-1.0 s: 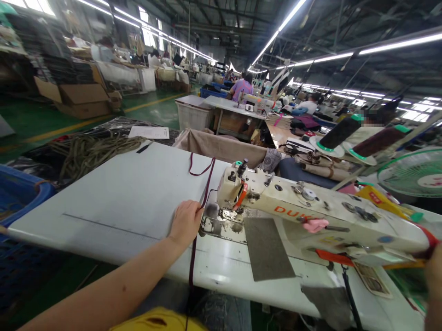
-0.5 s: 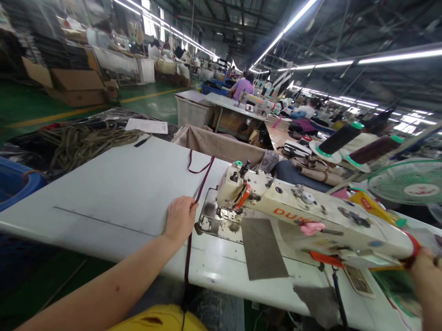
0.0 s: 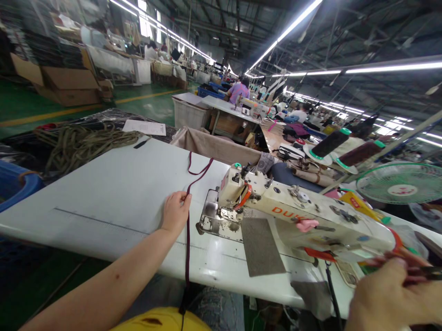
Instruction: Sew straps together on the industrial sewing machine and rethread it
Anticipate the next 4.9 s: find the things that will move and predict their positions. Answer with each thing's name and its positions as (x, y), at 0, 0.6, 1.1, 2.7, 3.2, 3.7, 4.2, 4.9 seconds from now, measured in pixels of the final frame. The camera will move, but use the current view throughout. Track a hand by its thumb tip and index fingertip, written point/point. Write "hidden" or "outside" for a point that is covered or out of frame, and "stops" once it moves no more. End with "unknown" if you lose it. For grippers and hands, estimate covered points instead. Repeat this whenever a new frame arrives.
maroon strap: (188, 195) (179, 192) (174, 198) (173, 211) (181, 216) (177, 215) (180, 226) (178, 231)
pink thread snips: (394, 267) hidden hidden hidden (218, 223) (201, 250) (191, 244) (193, 237)
left hand: (190, 195)/(188, 198) (181, 193)/(181, 193) (173, 200)/(174, 197) (171, 219)/(176, 210) (179, 226)/(183, 216) (176, 224)/(179, 214) (179, 235)/(183, 224) (176, 243)/(183, 230)
right hand: (394, 251)/(391, 238) (217, 230)/(220, 233) (213, 221)/(218, 223) unknown

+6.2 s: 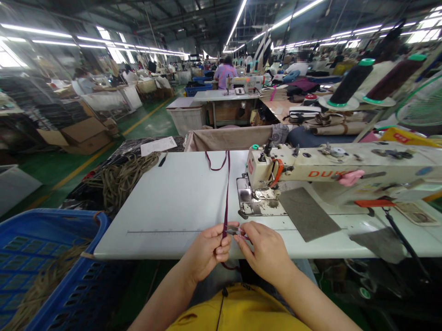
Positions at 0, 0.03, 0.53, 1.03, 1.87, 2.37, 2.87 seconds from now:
maroon strap: (225, 228) (225, 228) (226, 229) (230, 221) (235, 211) (231, 218) (228, 218)
pink thread snips: (237, 233) (237, 233) (236, 232) (240, 231) (241, 225) (242, 221) (244, 228)
left hand: (232, 238)/(237, 226) (232, 238)/(237, 226) (233, 238)/(238, 229) (237, 237)/(235, 239) (235, 233)/(241, 225) (229, 232)/(235, 227) (227, 228)/(232, 227)

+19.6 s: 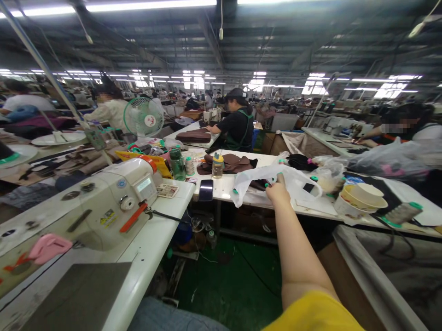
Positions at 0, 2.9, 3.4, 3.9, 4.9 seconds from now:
pink thread snips: hidden hidden (279, 165) (156, 278) hidden
olive thread cone with green base: hidden hidden (260, 173) (130, 239) hidden
right hand: (265, 184)/(268, 186) (259, 174)/(258, 178) (271, 169)/(272, 174) (157, 246)/(143, 253) outside

